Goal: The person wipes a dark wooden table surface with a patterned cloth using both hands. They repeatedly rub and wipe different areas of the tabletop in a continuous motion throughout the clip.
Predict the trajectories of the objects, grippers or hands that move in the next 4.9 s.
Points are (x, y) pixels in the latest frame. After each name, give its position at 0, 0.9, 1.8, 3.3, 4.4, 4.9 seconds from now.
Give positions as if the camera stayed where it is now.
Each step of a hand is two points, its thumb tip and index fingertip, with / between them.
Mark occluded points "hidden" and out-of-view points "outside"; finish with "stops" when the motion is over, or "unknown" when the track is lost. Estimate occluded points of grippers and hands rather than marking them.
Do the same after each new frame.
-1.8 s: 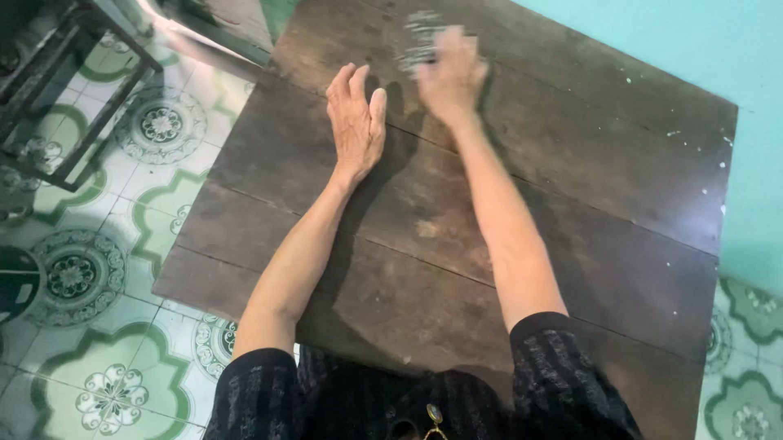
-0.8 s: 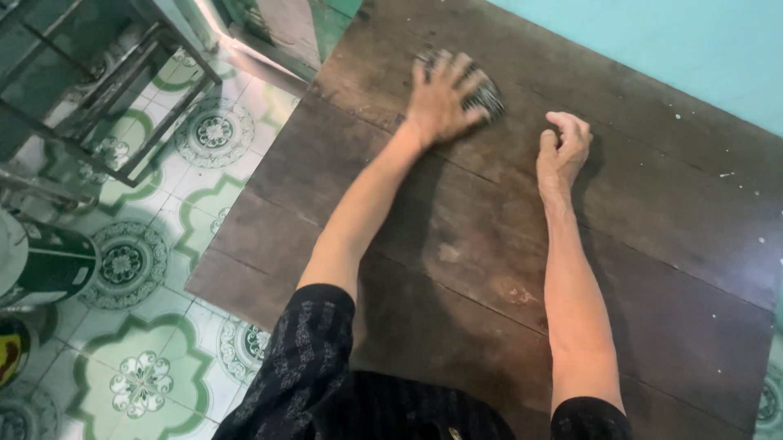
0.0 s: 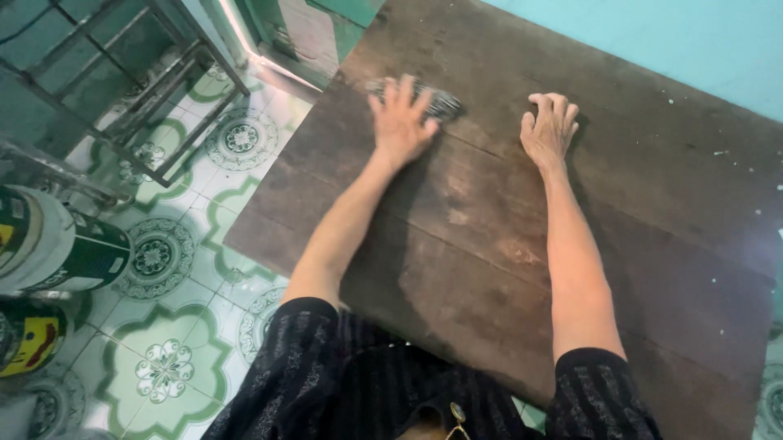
black-and-white patterned cloth: (416, 100) (452, 196) (302, 194) (401, 175) (382, 85) (272, 203)
left hand: (433, 121)/(428, 89) (461, 226)/(467, 191) (325, 214)/(310, 178) (409, 199)/(403, 154) (311, 163)/(291, 135) (243, 204)/(233, 185)
right hand: (531, 117)/(534, 97) (696, 273)/(731, 266) (693, 271)/(724, 260) (389, 246)/(381, 202) (366, 103)/(357, 71) (238, 242)/(226, 220)

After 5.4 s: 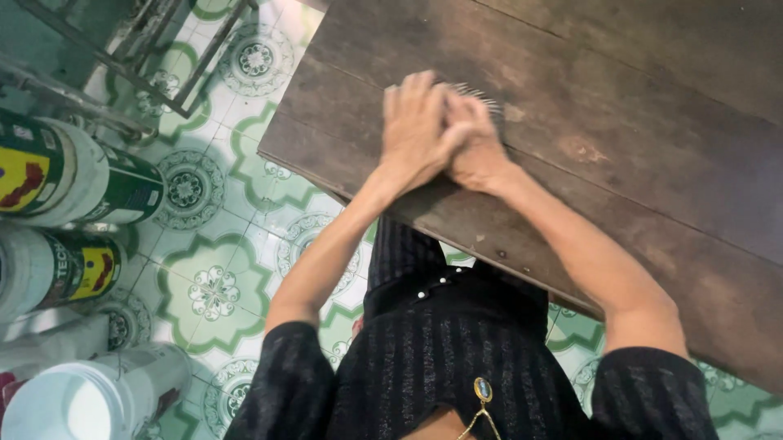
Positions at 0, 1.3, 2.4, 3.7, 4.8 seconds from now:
black-and-white patterned cloth: (462, 108) outside (758, 144) (419, 152) outside
left hand: (473, 127)/(445, 86) (429, 69)/(405, 24) (417, 44)/(399, 21) (398, 42)/(401, 26) (458, 31)/outside
right hand: (433, 133)/(428, 105) (758, 137)/outside (711, 166)/(744, 140) (396, 212)/(382, 171) outside

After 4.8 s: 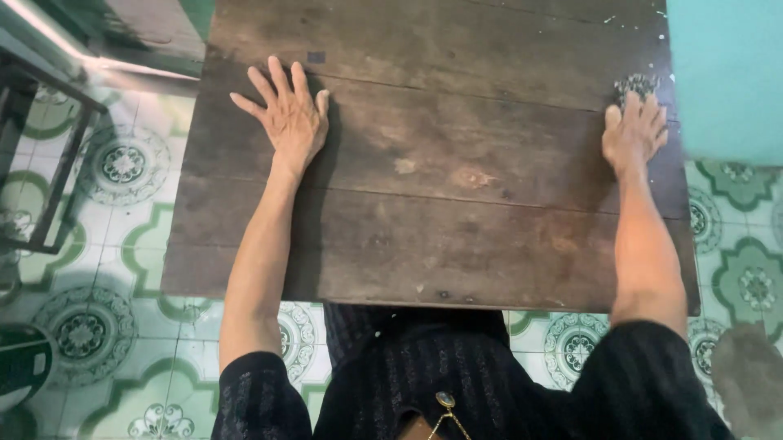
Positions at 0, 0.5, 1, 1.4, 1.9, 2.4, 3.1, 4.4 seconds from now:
black-and-white patterned cloth: (636, 95) (334, 95) outside (537, 4) (432, 57) (625, 49) (567, 100) outside
left hand: (326, 91)/(293, 64) (309, 85)/(295, 65) (307, 87)/(281, 61) (308, 86)/(289, 70) (408, 64)/(390, 47) (444, 100)/(428, 60) (443, 101)/(429, 63) (359, 30)/(327, 2)
right hand: (614, 110)/(630, 94) (331, 135)/(312, 106) outside (521, 26)/(532, 8) (422, 103)/(432, 44) (602, 67)/(615, 56) (551, 128)/(557, 102) outside

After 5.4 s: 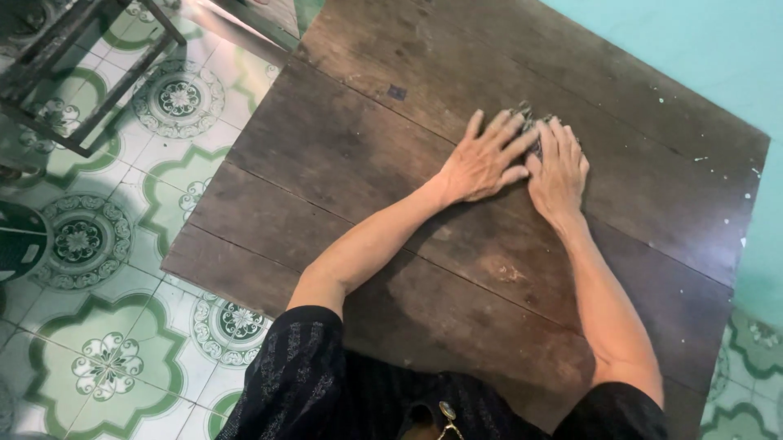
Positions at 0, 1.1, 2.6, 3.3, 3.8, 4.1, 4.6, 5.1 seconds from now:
black-and-white patterned cloth: (526, 130) (496, 164) (380, 66) (400, 211) (523, 159) (464, 96) (306, 119) (410, 234)
left hand: (526, 175)/(537, 130) (494, 192)/(497, 146) (405, 70)/(404, 55) (430, 253)/(430, 201) (527, 181)/(537, 155) (465, 113)/(472, 86) (303, 143)/(301, 108) (418, 283)/(432, 234)
right hand: (531, 161)/(539, 128) (491, 193)/(491, 168) (351, 95)/(365, 67) (417, 252)/(421, 209) (523, 199)/(540, 178) (472, 143)/(482, 109) (321, 170)/(313, 133) (428, 286)/(422, 251)

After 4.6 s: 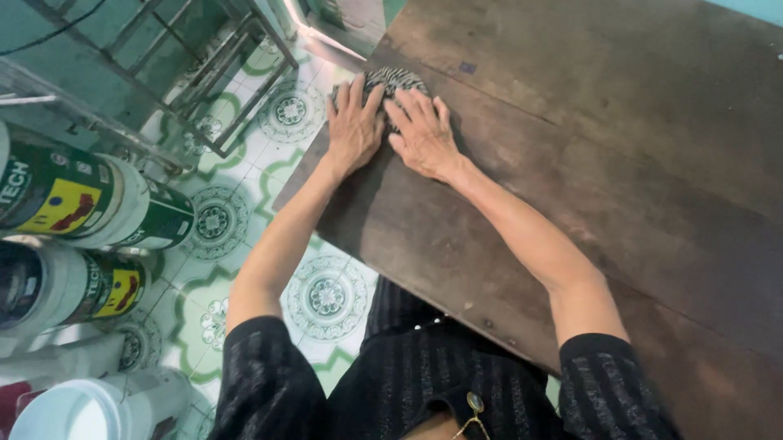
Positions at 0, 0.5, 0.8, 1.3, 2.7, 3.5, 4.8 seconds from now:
black-and-white patterned cloth: (384, 93) (473, 189) (534, 139) (427, 53) (466, 249) (544, 59) (497, 69)
left hand: (381, 117)/(380, 85) (481, 239)/(495, 190) (531, 185)/(550, 140) (440, 93)/(432, 49) (463, 312)/(473, 255) (542, 91)/(545, 57) (486, 82)/(494, 64)
right hand: (395, 137)/(389, 102) (491, 239)/(485, 204) (531, 189)/(537, 159) (444, 97)/(438, 69) (477, 298)/(462, 268) (549, 101)/(555, 74) (496, 110)/(507, 74)

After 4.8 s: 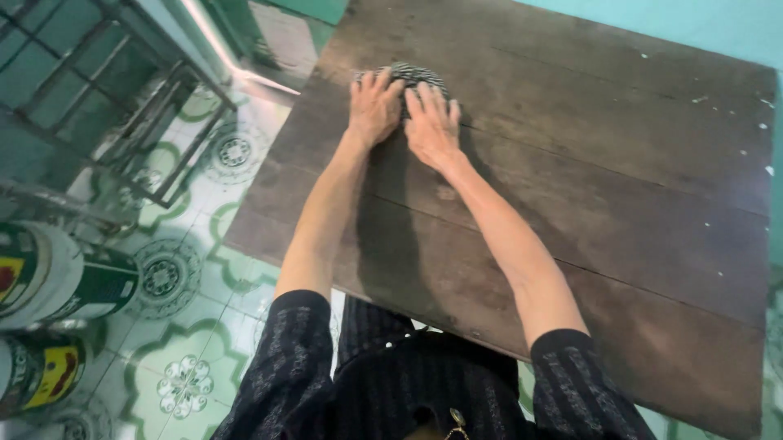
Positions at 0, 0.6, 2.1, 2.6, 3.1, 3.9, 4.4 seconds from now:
black-and-white patterned cloth: (404, 86) (393, 102) (688, 125) (621, 154) (348, 101) (566, 151) (673, 239)
left hand: (397, 99)/(400, 82) (390, 133)/(392, 104) (675, 168)/(696, 137) (604, 185)/(613, 166) (348, 132)/(344, 110) (561, 207)/(569, 160) (646, 296)/(677, 257)
right hand: (410, 123)/(413, 89) (405, 135)/(401, 113) (701, 152)/(714, 129) (616, 189)/(628, 159) (365, 126)/(359, 103) (577, 182)/(578, 161) (671, 281)/(686, 258)

